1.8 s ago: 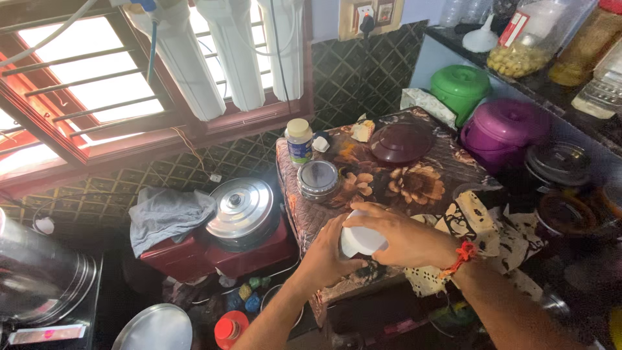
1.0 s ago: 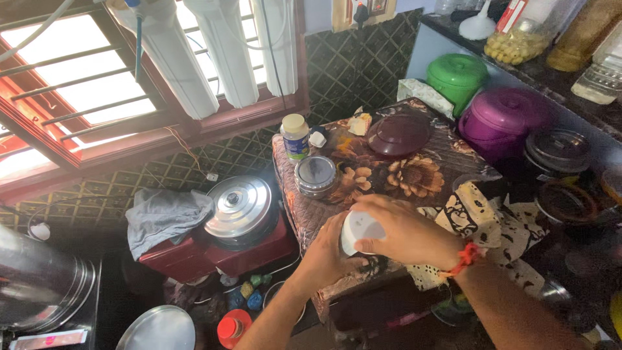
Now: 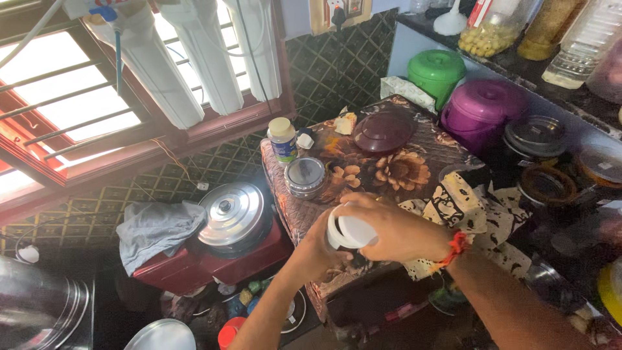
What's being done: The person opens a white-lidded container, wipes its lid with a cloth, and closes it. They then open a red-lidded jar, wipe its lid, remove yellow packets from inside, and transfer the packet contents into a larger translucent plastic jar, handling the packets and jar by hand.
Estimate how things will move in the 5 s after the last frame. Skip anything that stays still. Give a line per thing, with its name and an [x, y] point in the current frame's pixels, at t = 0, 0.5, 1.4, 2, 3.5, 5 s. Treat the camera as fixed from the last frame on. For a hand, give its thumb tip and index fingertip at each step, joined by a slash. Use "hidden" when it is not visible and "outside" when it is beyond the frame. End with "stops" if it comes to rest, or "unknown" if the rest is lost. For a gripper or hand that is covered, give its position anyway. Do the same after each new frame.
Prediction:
white plastic container with dark label: [335, 234] [340, 229] [340, 229] [340, 229] [356, 220] [352, 225]
round white lid: [358, 227] [412, 219] [396, 249] [425, 243] [413, 234] [421, 253]
cream cloth with black pattern: [455, 216] [455, 216] [453, 223] [466, 207] [459, 217] [447, 208]
left hand: [351, 261]/[340, 209] [330, 249]/[300, 224] [380, 255]/[379, 247] [415, 248]/[411, 241] [374, 245]/[339, 198] [409, 232]/[400, 222]
right hand: [365, 249]/[334, 212] [441, 209]/[401, 189] [471, 226]/[461, 202] [439, 233]/[440, 218] [428, 225]/[426, 216] [424, 232]/[421, 221]

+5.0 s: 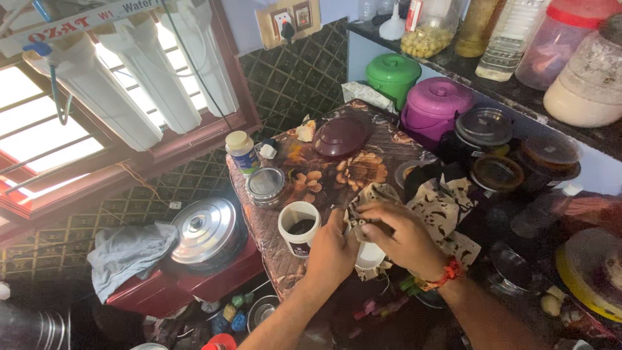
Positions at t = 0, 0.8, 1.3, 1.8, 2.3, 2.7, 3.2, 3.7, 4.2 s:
round white lid: [367, 248] [364, 224] [370, 210] [368, 210] [369, 209] [368, 210] [371, 210] [354, 212] [359, 217]
cream cloth with black pattern: [381, 202] [379, 229] [378, 230] [373, 238] [372, 238] [373, 239] [374, 239] [372, 236] [371, 247]
left hand: [356, 229]/[347, 220] [362, 220]/[354, 209] [372, 212]/[364, 197] [371, 212]/[362, 194] [370, 211]/[361, 194] [371, 212]/[359, 205] [373, 213]/[358, 215] [339, 199]/[349, 210] [350, 208]/[353, 202]
right hand: [368, 227]/[365, 217] [375, 215]/[381, 208] [375, 216]/[380, 217] [371, 221]/[373, 221] [373, 220]/[373, 217] [378, 214]/[389, 208] [379, 217]/[388, 216] [382, 211]/[384, 205] [369, 211]/[371, 206]

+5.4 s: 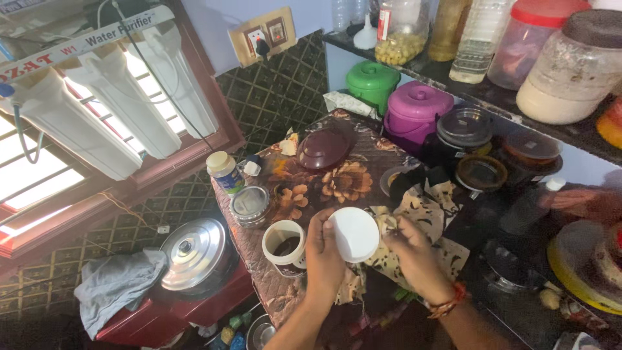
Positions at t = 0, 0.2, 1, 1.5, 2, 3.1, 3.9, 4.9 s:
round white lid: [354, 234] [355, 233] [348, 236] [347, 246] [342, 243] [334, 238] [336, 235] [347, 243]
cream cloth with black pattern: [385, 248] [381, 242] [384, 224] [380, 217] [380, 225] [375, 224] [375, 222] [385, 213]
left hand: [328, 219]/[337, 213] [334, 219]/[341, 211] [335, 238]/[346, 212] [327, 245]/[339, 215] [323, 244]/[331, 213] [312, 230]/[331, 207] [312, 228]/[334, 206] [324, 225]/[352, 213]
right hand: [386, 234]/[378, 225] [389, 237]/[381, 228] [361, 260]/[355, 247] [356, 247]/[354, 237] [359, 250]/[358, 241] [349, 254]/[349, 247] [351, 255]/[349, 249] [352, 238]/[351, 230]

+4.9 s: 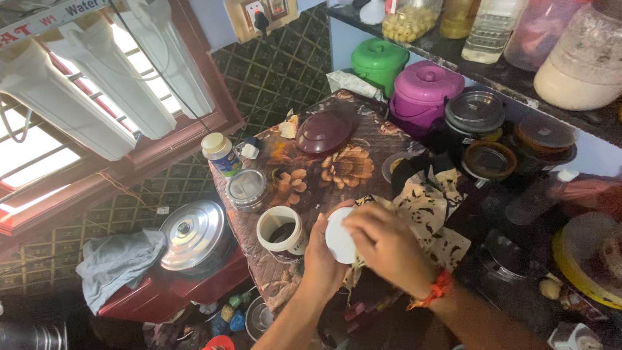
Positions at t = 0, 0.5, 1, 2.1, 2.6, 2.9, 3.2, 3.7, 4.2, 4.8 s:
round white lid: [344, 235] [346, 234] [343, 228] [338, 223] [337, 221] [337, 221] [339, 220] [339, 225] [338, 230] [340, 230]
cream cloth with black pattern: [384, 206] [362, 265] [366, 255] [363, 252] [361, 253] [360, 251] [361, 250] [375, 218] [376, 219] [402, 219]
left hand: [321, 216]/[350, 204] [320, 216]/[345, 202] [320, 216]/[338, 198] [316, 217]/[331, 194] [313, 217]/[327, 192] [314, 217]/[329, 192] [317, 212]/[333, 190] [314, 213]/[332, 191] [305, 211]/[336, 194] [310, 211]/[341, 196]
right hand: [348, 232]/[348, 223] [351, 225]/[353, 220] [366, 237]/[362, 228] [355, 231]/[366, 231] [355, 229]/[368, 230] [354, 226]/[367, 227] [355, 230]/[365, 228] [349, 240]/[360, 239] [350, 245]/[354, 244] [345, 222]/[357, 226]

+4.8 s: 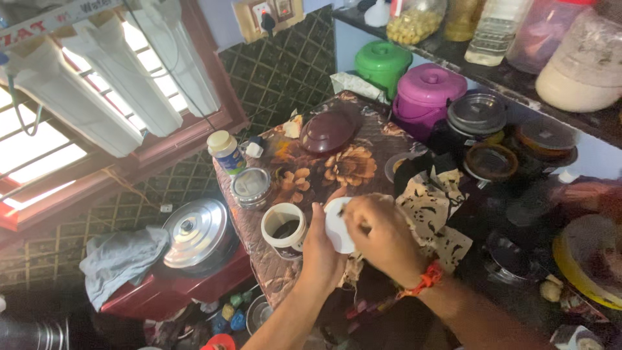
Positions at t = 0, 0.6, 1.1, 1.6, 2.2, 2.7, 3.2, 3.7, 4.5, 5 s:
white plastic container with dark label: [284, 229] [284, 229] [284, 229] [284, 229] [281, 245] [285, 245] [283, 246] [281, 245] [276, 244] [245, 270]
round white lid: [342, 225] [317, 229] [318, 253] [274, 220] [266, 228] [258, 227] [255, 228] [267, 225] [265, 225] [234, 252]
left hand: [313, 205]/[343, 191] [283, 216]/[309, 199] [289, 240]/[322, 226] [295, 257]/[251, 231] [298, 246]/[266, 214] [300, 246]/[265, 213] [300, 247]/[265, 213] [300, 246]/[264, 213] [299, 243]/[268, 211] [268, 270]/[235, 230]
right hand: [347, 216]/[359, 220] [384, 188]/[394, 167] [328, 285]/[302, 232] [288, 243]/[263, 207] [281, 250]/[258, 213] [273, 240]/[246, 206] [264, 244]/[242, 205] [277, 242]/[267, 205] [271, 243]/[267, 207] [244, 276]/[231, 223]

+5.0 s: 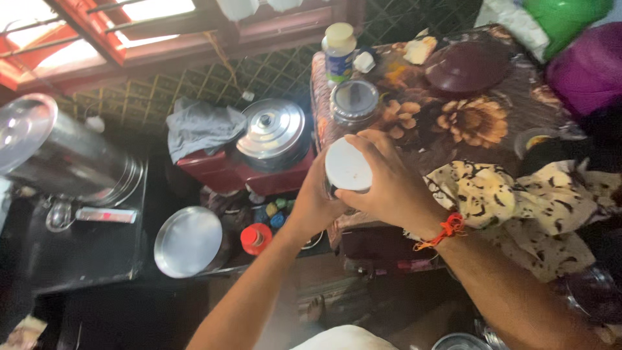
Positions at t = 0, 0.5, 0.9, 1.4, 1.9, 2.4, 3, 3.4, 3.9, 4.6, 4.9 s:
white plastic container with dark label: [340, 189] [248, 228] [229, 224] [227, 217] [237, 217] [233, 211] [238, 213] [231, 223] [231, 223] hidden hidden
round white lid: [349, 165] [243, 204] [227, 209] [229, 211] [237, 213] [231, 208] [237, 209] [232, 219] [232, 219] hidden hidden
small red-capped bottle: [252, 237] [230, 234] [214, 232] [226, 220] [210, 213] [225, 214] [233, 217] [226, 222] [226, 222] hidden hidden
left hand: [356, 198]/[338, 144] [258, 238]/[240, 190] [231, 246]/[221, 223] [231, 230]/[231, 213] [214, 220]/[203, 205] [225, 226]/[220, 205] [236, 230]/[230, 205] [235, 229]/[223, 208] [246, 252]/[237, 229] [277, 258]/[275, 239] [312, 243]/[308, 219]
right hand: [340, 194]/[349, 134] [247, 236]/[244, 184] [234, 231]/[238, 194] [235, 230]/[242, 201] [246, 232]/[244, 204] [237, 232]/[238, 204] [243, 235]/[244, 210] [252, 239]/[258, 214] [246, 257]/[246, 239] [313, 255]/[310, 248] [354, 240]/[356, 228]

